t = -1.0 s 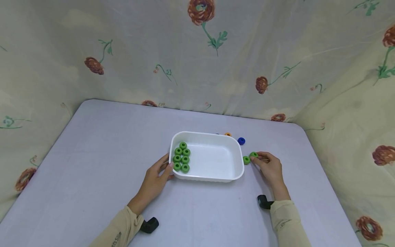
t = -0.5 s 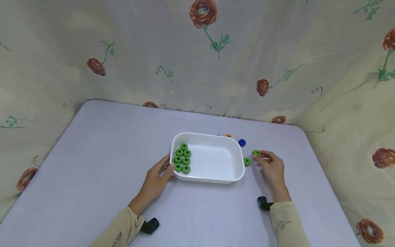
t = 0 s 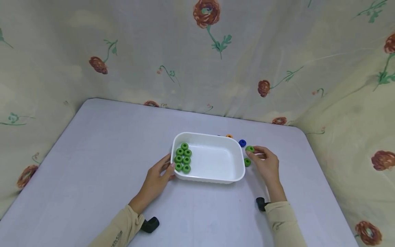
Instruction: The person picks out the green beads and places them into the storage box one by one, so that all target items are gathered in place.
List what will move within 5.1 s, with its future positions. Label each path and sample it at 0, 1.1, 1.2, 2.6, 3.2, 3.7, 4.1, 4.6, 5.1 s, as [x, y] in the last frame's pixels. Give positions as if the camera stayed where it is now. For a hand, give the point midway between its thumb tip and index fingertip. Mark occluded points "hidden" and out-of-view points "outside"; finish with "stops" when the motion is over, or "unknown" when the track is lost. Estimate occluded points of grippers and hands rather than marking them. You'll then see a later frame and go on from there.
green ring bead: [250, 150] [218, 146] [216, 146] [193, 149] [190, 148] stops
right hand: [251, 148] [221, 145] [219, 146] [198, 148] [198, 147] [200, 146] [210, 144] [243, 141] [253, 152]

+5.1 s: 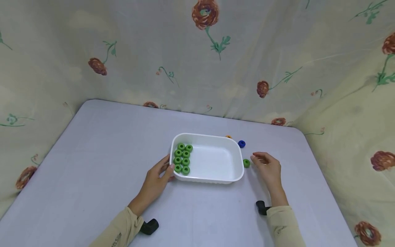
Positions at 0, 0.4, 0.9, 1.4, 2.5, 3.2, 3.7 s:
green ring bead: [246, 163] [246, 163] [246, 163] [246, 162] [246, 162] [246, 151] [222, 151]
right hand: [253, 153] [250, 157] [247, 160] [247, 160] [247, 160] [246, 149] [223, 150]

